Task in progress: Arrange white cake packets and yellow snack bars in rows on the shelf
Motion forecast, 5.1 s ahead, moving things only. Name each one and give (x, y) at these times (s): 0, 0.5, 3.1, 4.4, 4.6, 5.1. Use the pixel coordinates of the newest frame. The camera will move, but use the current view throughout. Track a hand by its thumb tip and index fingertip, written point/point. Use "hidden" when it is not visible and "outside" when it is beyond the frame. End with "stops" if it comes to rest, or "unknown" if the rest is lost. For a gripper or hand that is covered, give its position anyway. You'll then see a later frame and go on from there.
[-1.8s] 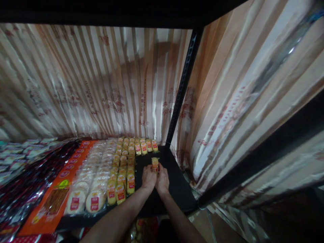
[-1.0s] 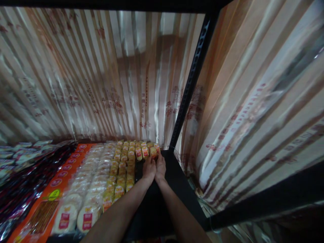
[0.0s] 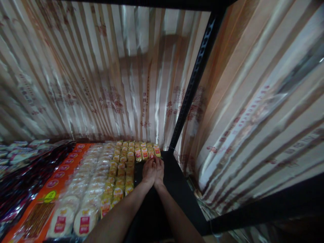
yellow snack bar with red label: hidden hidden outside (159, 189) (161, 184) (163, 165)
left hand: (157, 167)/(162, 159) (154, 181)/(157, 177) outside (159, 198)/(161, 200) (160, 190)/(161, 189) (162, 171)/(160, 167)
right hand: (154, 165)/(153, 157) (154, 180)/(151, 171) outside (163, 194)/(162, 185) (165, 189)/(165, 179) (165, 169)/(166, 163)

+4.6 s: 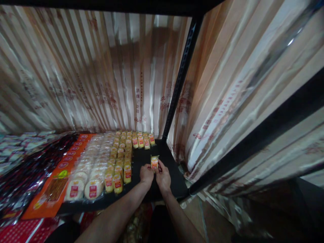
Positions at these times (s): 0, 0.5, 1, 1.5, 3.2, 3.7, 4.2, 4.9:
yellow snack bar with red label: (154, 163) (157, 149) (155, 143) (152, 142) stops
left hand: (153, 168)/(154, 167) (156, 153)/(154, 151) (154, 148)/(153, 146) (152, 148)/(153, 147) (121, 234)/(124, 224) unknown
right hand: (157, 166)/(157, 160) (158, 152)/(159, 148) (156, 148)/(158, 143) (155, 148)/(154, 142) (126, 235)/(121, 223) (105, 233)/(101, 230) (107, 230)/(103, 229) (118, 233)/(117, 228)

